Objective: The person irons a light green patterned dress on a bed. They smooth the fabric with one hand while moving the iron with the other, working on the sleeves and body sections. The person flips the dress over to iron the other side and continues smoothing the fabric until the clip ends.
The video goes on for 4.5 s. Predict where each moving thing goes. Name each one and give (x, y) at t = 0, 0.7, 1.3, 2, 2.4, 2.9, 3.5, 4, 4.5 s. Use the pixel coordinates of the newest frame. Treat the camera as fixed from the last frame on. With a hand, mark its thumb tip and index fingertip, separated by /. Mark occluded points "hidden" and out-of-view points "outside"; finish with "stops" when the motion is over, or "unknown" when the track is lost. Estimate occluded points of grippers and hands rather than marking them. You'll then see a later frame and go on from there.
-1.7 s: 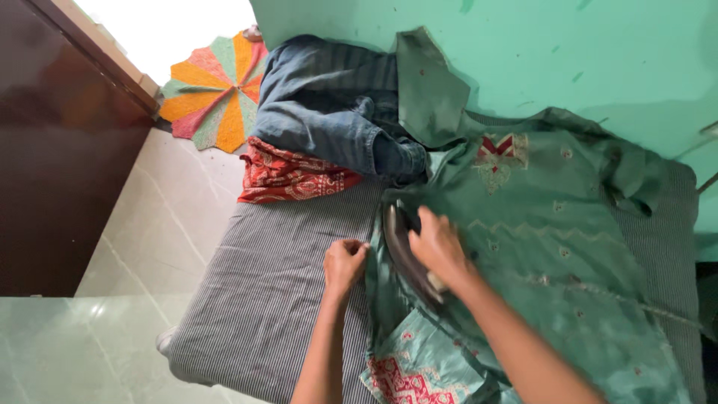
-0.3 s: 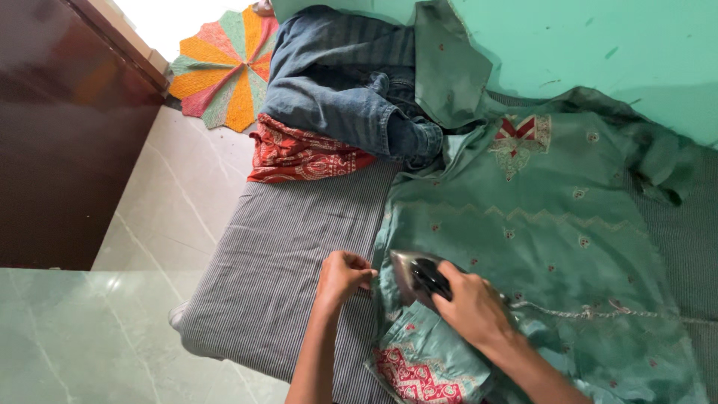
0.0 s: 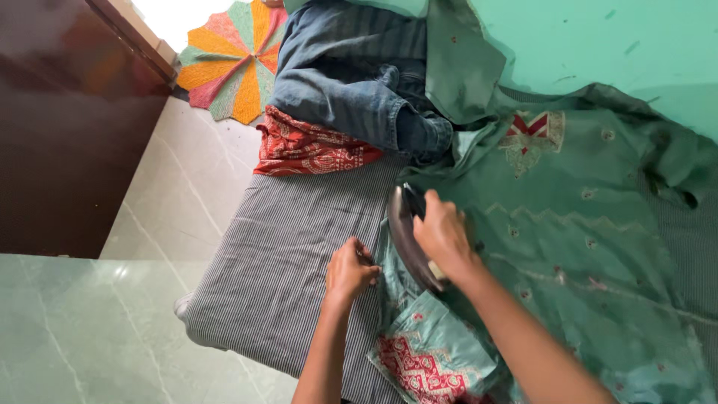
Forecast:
black and steel clothes iron: (415, 238) (393, 252) (438, 308) (539, 321) (627, 322) (503, 323) (526, 288) (422, 235) (418, 243)
left hand: (376, 267)/(362, 257) (330, 245)/(327, 247) (323, 244)/(321, 247) (446, 269)/(434, 239) (449, 283)/(430, 243) (396, 271)/(405, 244) (390, 226)/(379, 218) (381, 232)/(370, 207) (369, 223)/(365, 212)
right hand: (414, 217)/(428, 202) (392, 243)/(401, 225) (442, 329)/(439, 302) (545, 335)/(531, 301) (640, 326)/(637, 291) (496, 328)/(494, 309) (527, 283)/(516, 254) (420, 208)/(432, 194) (419, 221)/(431, 200)

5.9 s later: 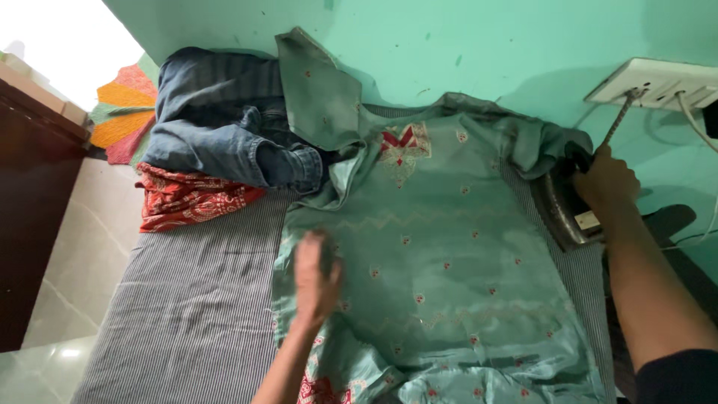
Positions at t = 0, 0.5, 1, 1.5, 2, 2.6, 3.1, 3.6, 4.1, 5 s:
light green embroidered dress: (432, 258) (418, 243) (421, 225) (413, 235) (430, 207) (439, 221) (430, 250) (419, 268) (432, 264) (416, 248)
left hand: (339, 258)/(324, 233) (321, 215)/(323, 209) (327, 204)/(302, 172) (293, 308)/(315, 316) (285, 271)/(296, 261) (350, 233)/(341, 219) (264, 374)/(258, 363) (333, 253)/(319, 222) (294, 299)/(299, 277) (320, 228)/(305, 196)
right hand: (577, 173)/(604, 155) (494, 185)/(506, 188) (528, 187)/(536, 181) (499, 338)/(509, 326) (579, 296)/(568, 297) (531, 359)/(554, 336) (552, 401)/(581, 390) (491, 259)/(488, 220) outside (486, 246)/(499, 223)

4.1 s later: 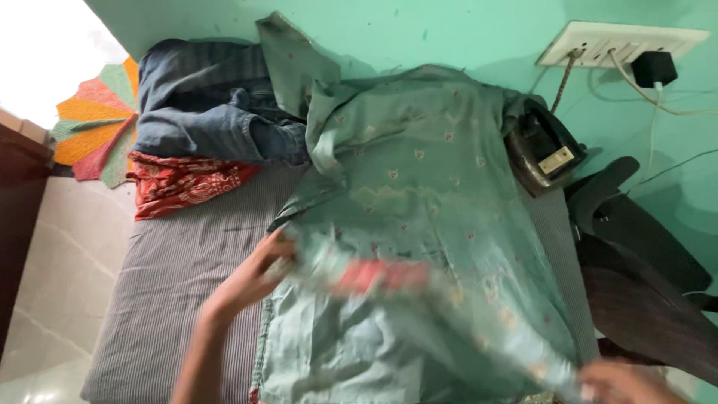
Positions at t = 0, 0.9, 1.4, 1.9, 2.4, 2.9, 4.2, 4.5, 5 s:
black and steel clothes iron: (543, 146) (543, 146) (534, 157) (516, 258) (489, 195) (505, 298) (493, 194) (485, 195) (522, 302)
light green embroidered dress: (415, 230) (400, 224) stops
left hand: (291, 276)/(294, 255) (309, 213)/(292, 184) (390, 231)/(367, 198) (419, 241)/(389, 205) (416, 243)/(386, 203) (385, 250)/(360, 213) stops
right hand: (592, 379)/(577, 354) (462, 212)/(471, 190) (540, 150)/(553, 144) (523, 252)/(546, 251) (486, 182)/(506, 172) (515, 293)/(536, 287) (497, 179)/(511, 168) (494, 180)/(501, 178) (533, 298)/(546, 280)

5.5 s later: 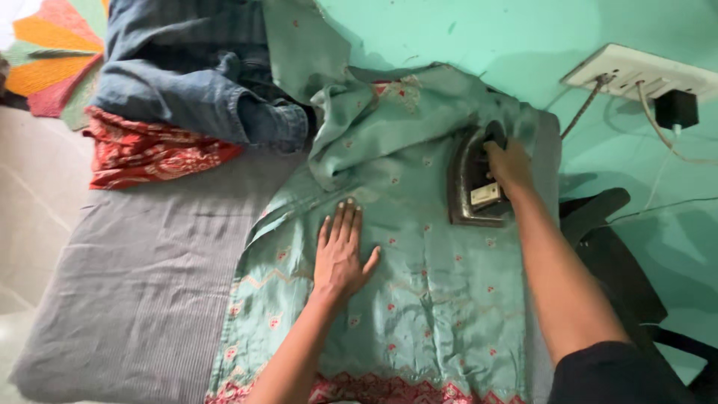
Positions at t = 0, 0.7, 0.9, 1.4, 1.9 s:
black and steel clothes iron: (479, 175) (466, 296) (464, 208) (459, 262) (461, 274)
right hand: (488, 145)/(494, 151) (471, 271)/(478, 278) (472, 177)/(478, 180) (466, 235)/(475, 239) (469, 247)/(476, 251)

